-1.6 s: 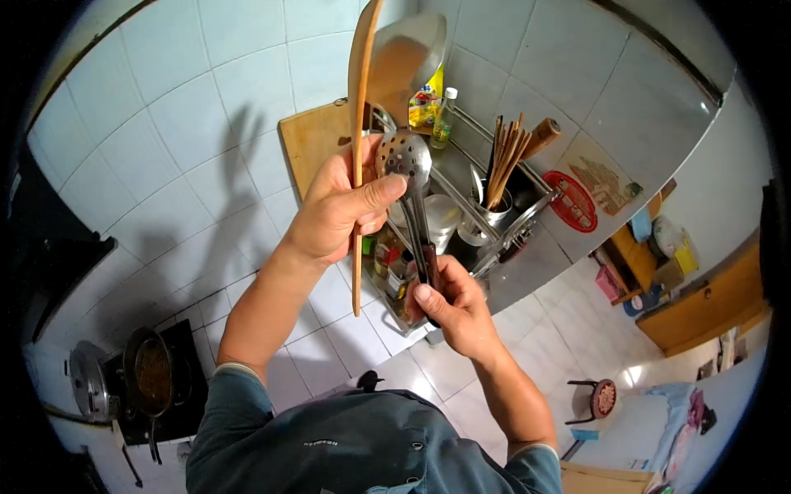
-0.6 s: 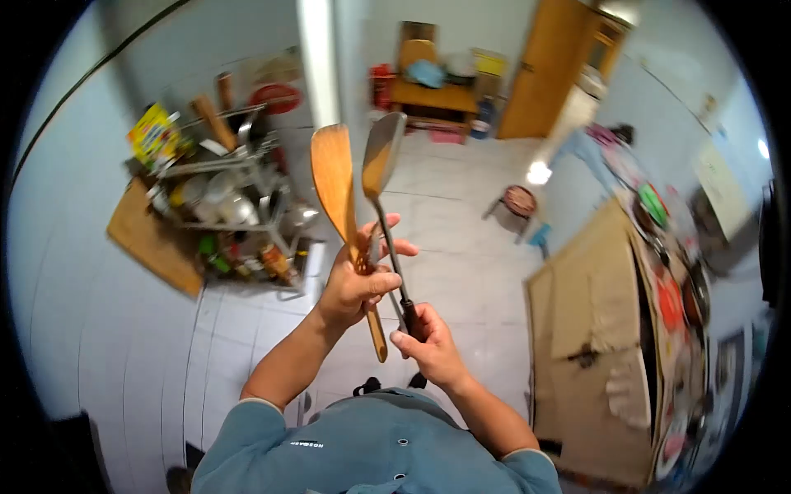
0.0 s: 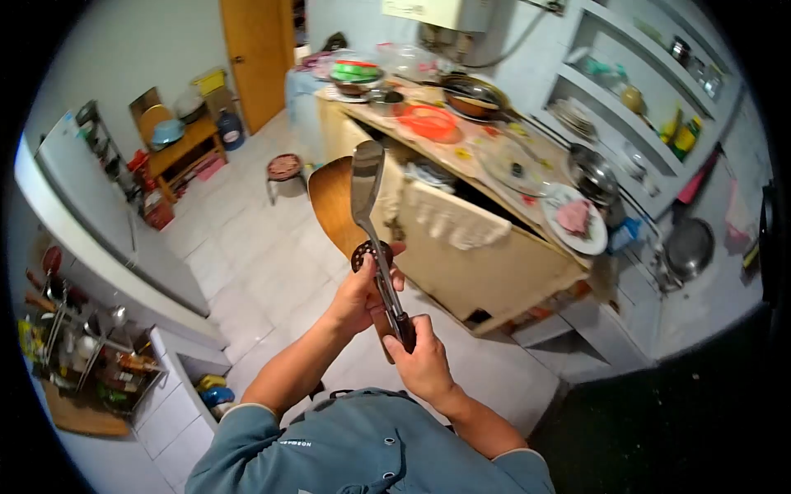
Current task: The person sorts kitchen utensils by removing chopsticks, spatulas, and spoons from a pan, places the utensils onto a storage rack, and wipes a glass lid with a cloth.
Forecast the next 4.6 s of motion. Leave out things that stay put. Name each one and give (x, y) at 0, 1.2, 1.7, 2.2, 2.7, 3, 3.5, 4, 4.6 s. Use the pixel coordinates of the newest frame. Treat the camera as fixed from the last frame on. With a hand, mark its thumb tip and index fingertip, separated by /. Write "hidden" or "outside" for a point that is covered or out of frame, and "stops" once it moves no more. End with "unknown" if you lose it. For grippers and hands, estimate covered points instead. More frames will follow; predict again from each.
wooden spatula: (353, 247) (597, 181) (587, 182) (582, 175) stops
metal spatula and slotted spoon: (381, 266) (606, 190) (600, 190) stops
left hand: (364, 253)/(399, 249) (610, 183)/(610, 187) (600, 179)/(598, 185) (596, 181)/(585, 171) (586, 170)/(583, 166) (480, 103)/(481, 94) (451, 94)/(444, 86) (455, 93)/(448, 86) (468, 92)/(456, 90)
right hand: (388, 339)/(405, 329) (607, 188)/(606, 192) (615, 184)/(614, 188) (613, 191)/(608, 191) (640, 219)/(634, 218) (646, 240)/(643, 241) (629, 206)/(630, 209) (618, 198)/(620, 201) (607, 187)/(608, 191)

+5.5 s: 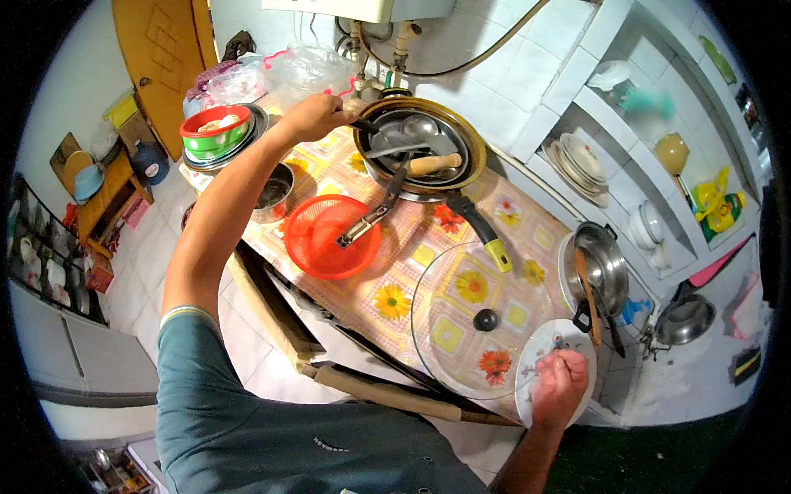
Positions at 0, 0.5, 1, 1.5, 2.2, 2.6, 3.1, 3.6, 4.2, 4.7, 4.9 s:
wooden spatula: (588, 293) (588, 293) (588, 293) (588, 293) (588, 293) (588, 293) (588, 293) (588, 293) (588, 289) (584, 273) (584, 273)
serving spoon with black patterned handle: (370, 127) (406, 103) (559, 271) (657, 351) (614, 312) (610, 304) stops
small gray spatula: (398, 149) (398, 149) (398, 149) (398, 149) (407, 149) (406, 150) (453, 123) (595, 268) (601, 308) (591, 291) (591, 291)
left hand: (356, 118)/(334, 121) (358, 111)/(342, 115) (514, 302)/(502, 299) (543, 355)/(540, 349) (386, 161)/(378, 150) (376, 154)/(370, 148) (426, 137)/(414, 129) (585, 303)/(579, 307) (613, 316)/(606, 330) (578, 300)/(577, 292) (537, 249)/(538, 239)
right hand: (556, 360)/(558, 357) (523, 349)/(522, 344) (554, 297)/(545, 271) (653, 354)/(648, 359) (619, 316)/(626, 322) (610, 306)/(618, 307) (618, 307)/(623, 310) (629, 334)/(628, 328) (628, 356)/(625, 351) (618, 339)/(619, 329) (624, 338)/(622, 329)

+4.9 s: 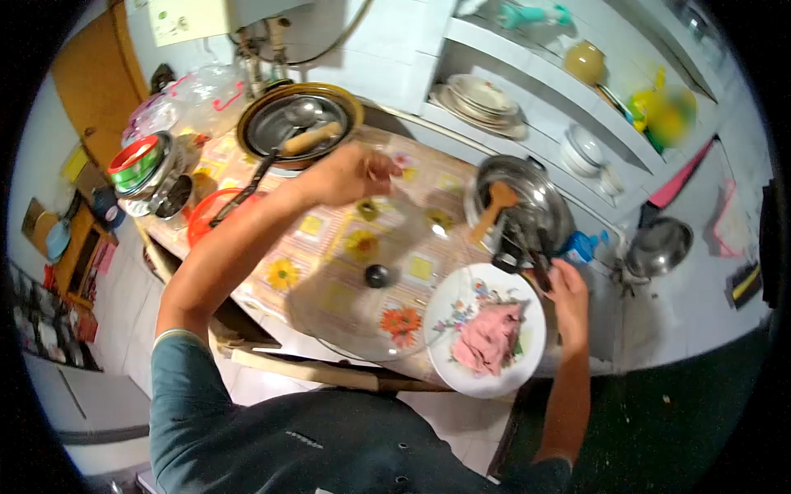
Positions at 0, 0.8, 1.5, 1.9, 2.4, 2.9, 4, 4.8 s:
wooden pestle: (310, 138) (317, 135) (391, 114) (525, 264) (548, 276) (520, 266) (531, 251) (532, 261)
left hand: (384, 184)/(389, 175) (334, 127)/(303, 140) (379, 110)/(385, 126) (514, 245)/(515, 260) (519, 267)/(526, 239) (482, 273)/(495, 236) (301, 141)/(301, 142) (316, 152)/(314, 149)
right hand: (556, 272)/(555, 262) (575, 338)/(575, 334) (568, 305)/(573, 291) (558, 285)/(575, 248) (578, 305)/(575, 299) (554, 306)/(570, 277) (564, 277)/(575, 266) (565, 286)/(576, 275)

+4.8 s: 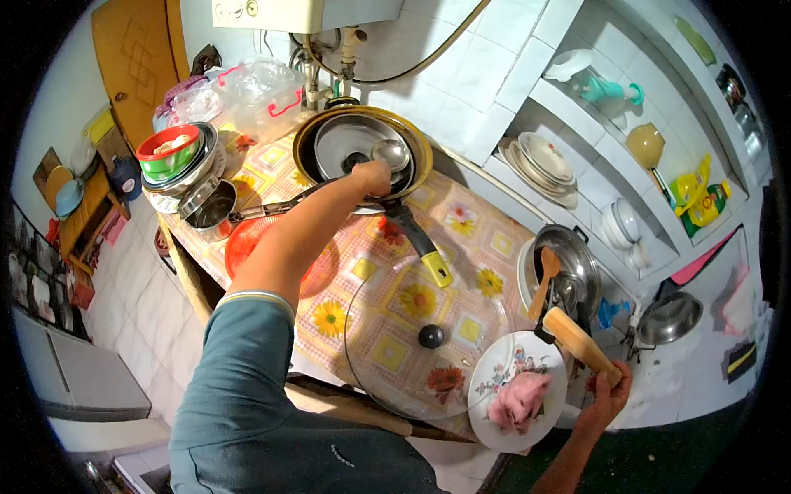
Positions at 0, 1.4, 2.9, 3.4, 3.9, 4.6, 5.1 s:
wooden pestle: (581, 345) (565, 313) hidden hidden hidden hidden hidden
small metal spoons: hidden (392, 133) outside hidden hidden hidden hidden
left hand: (380, 190)/(376, 186) (391, 156)/(387, 157) outside unknown
right hand: (606, 372)/(614, 362) (561, 327)/(580, 313) outside unknown

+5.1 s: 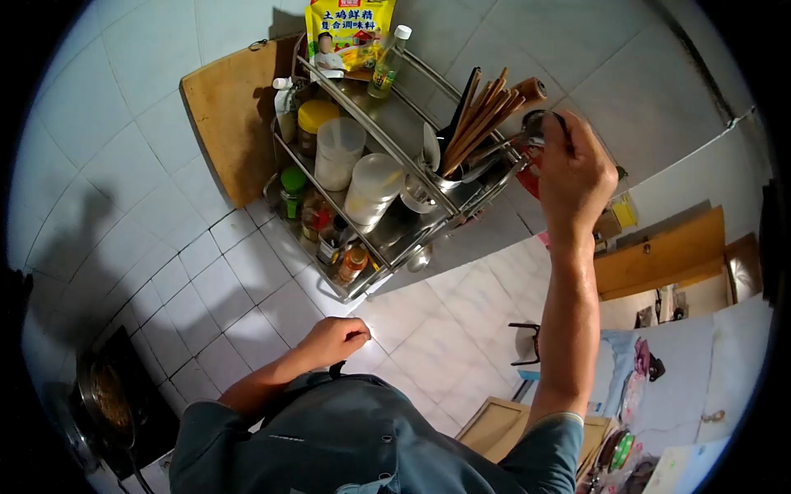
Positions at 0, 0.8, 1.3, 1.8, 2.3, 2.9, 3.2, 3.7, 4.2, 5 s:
left hand: (365, 339)/(366, 336) (346, 343)/(348, 340) (367, 367)/(370, 367) (431, 446)/(431, 442) outside outside outside outside outside outside
right hand: (552, 123)/(557, 117) (513, 157)/(520, 143) (446, 393)/(445, 393) (421, 470)/(422, 468) outside outside outside outside outside outside

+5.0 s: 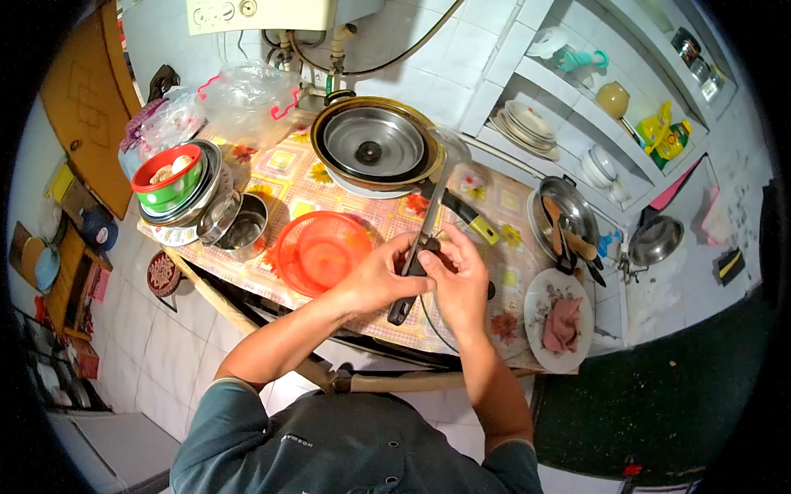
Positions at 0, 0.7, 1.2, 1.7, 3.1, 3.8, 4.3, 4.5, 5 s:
long steel ladle with black handle: (428, 222) (447, 224) (537, 235) (546, 223) (549, 215) stops
steel lid with black knob: (373, 143) (373, 143) (373, 143) (373, 143) (376, 134) (488, 180) (574, 387) (593, 417) (605, 444)
left hand: (430, 281)/(434, 249) (446, 309)/(439, 248) (513, 289)/(531, 259) (541, 246)/(542, 226) (369, 162)/(374, 156) (401, 231)/(399, 219) (510, 445)/(513, 440) (538, 463)/(545, 452) (526, 463)/(536, 450)
right hand: (425, 255)/(445, 224) (422, 277)/(427, 259) (518, 256)/(522, 248) (538, 214)/(537, 216) (549, 266)/(539, 261) (509, 323)/(486, 300) (577, 422)/(587, 400) (594, 445)/(603, 432) (599, 466)/(615, 462)

